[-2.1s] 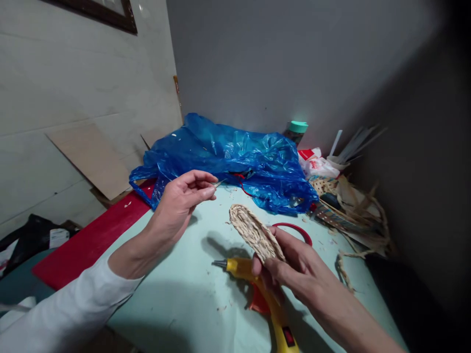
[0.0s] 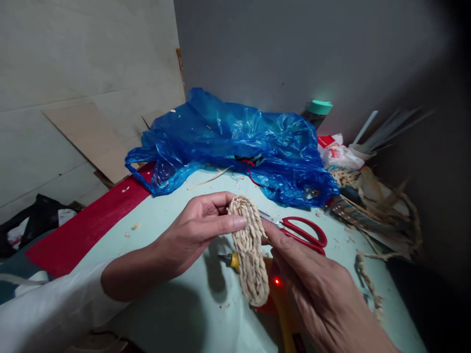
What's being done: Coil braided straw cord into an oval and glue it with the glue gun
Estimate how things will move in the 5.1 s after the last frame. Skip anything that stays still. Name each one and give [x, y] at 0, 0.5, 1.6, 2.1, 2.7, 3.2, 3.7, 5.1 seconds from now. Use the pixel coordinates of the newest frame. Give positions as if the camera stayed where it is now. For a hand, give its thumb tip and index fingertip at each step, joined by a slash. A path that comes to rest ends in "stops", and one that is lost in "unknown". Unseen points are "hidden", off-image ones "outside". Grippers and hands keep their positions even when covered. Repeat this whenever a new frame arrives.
oval coil of braided straw cord: [249, 250] [251, 256] [248, 253] [251, 261] [258, 244] [248, 252] [248, 225] [254, 236]
left hand: [251, 219]/[254, 216] [255, 226]/[263, 222] [255, 231]/[260, 232] [255, 242]/[266, 247] [266, 242]/[260, 237] [258, 255]/[254, 249] [253, 222]/[249, 223] [260, 237]/[263, 228]
right hand: [284, 262]/[260, 219] [281, 261]/[268, 219] [276, 261]/[265, 219] [257, 225]/[254, 225] [271, 204]/[269, 212] [264, 221]/[253, 213] [331, 182]/[322, 199] [301, 201]/[292, 212]

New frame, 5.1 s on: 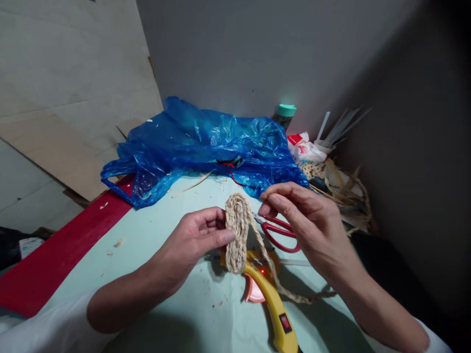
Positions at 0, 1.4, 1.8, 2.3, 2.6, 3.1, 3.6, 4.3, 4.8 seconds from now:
left hand: [241, 233]/[244, 224] [239, 228]/[238, 228] [240, 230]/[244, 225] [243, 230]/[247, 222] [243, 231]/[247, 220] [242, 231]/[247, 222] [243, 234]/[250, 223] [241, 234]/[247, 226] [242, 237]/[242, 234]
right hand: [271, 196]/[265, 206] [269, 194]/[262, 205] [266, 199]/[276, 223] [267, 199]/[261, 201] [263, 200]/[258, 211] [267, 195]/[280, 225] [265, 201]/[262, 203] [268, 201]/[260, 208] [265, 199]/[285, 232]

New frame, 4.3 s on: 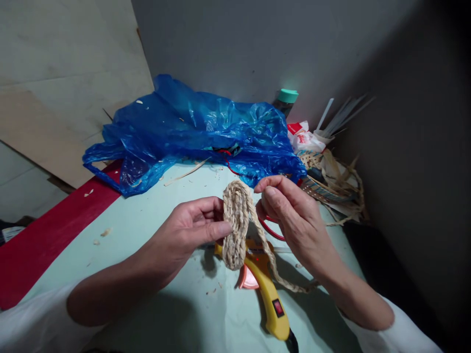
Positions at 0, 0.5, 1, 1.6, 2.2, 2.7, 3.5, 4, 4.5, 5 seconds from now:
oval coil of braided straw cord: [235, 225] [237, 225] [234, 219] [234, 226] [231, 239] [235, 230] [232, 239] [232, 237] [238, 224] [238, 215]
left hand: [238, 222]/[243, 215] [239, 225]/[239, 223] [241, 221]/[237, 209] [201, 174]/[232, 174] [223, 213]/[228, 193] [206, 176]/[212, 171] [200, 193]/[197, 215] [203, 181]/[204, 190] [214, 196]/[206, 221] [228, 216]/[218, 230]
right hand: [267, 188]/[258, 196] [265, 187]/[283, 221] [258, 189]/[245, 193] [234, 225]/[232, 226] [229, 243]/[237, 245] [236, 229]/[243, 237] [237, 239]/[238, 244] [235, 236]/[237, 241] [241, 222]/[243, 229] [245, 215]/[242, 223]

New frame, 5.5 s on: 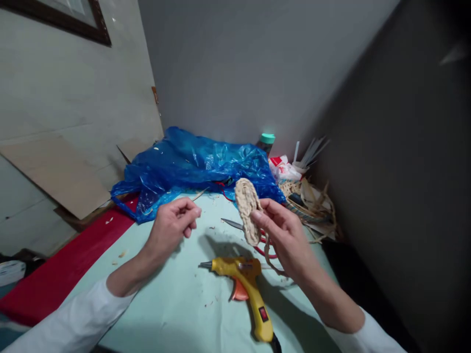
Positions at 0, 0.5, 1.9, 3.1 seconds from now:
oval coil of braided straw cord: [248, 210] [245, 211] [259, 209] [258, 198]
left hand: [199, 209]/[193, 217] [198, 128]/[205, 130] [249, 191]/[252, 188] [247, 186]/[254, 173]
right hand: [250, 211]/[249, 216] [252, 209]/[246, 213] [279, 193]/[269, 194] [274, 194]/[273, 190]

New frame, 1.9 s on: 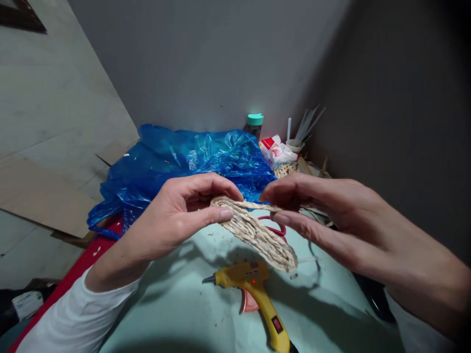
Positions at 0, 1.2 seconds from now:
oval coil of braided straw cord: [254, 233] [252, 207]
left hand: [238, 209]/[242, 203] [236, 198]/[242, 178]
right hand: [276, 212]/[264, 208] [270, 199]/[269, 192]

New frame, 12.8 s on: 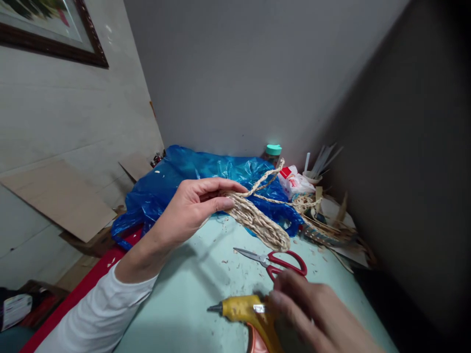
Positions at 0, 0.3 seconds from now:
left hand: [238, 201]/[245, 192] [248, 206]/[252, 196]
right hand: [270, 294]/[272, 304] [299, 242]/[287, 235]

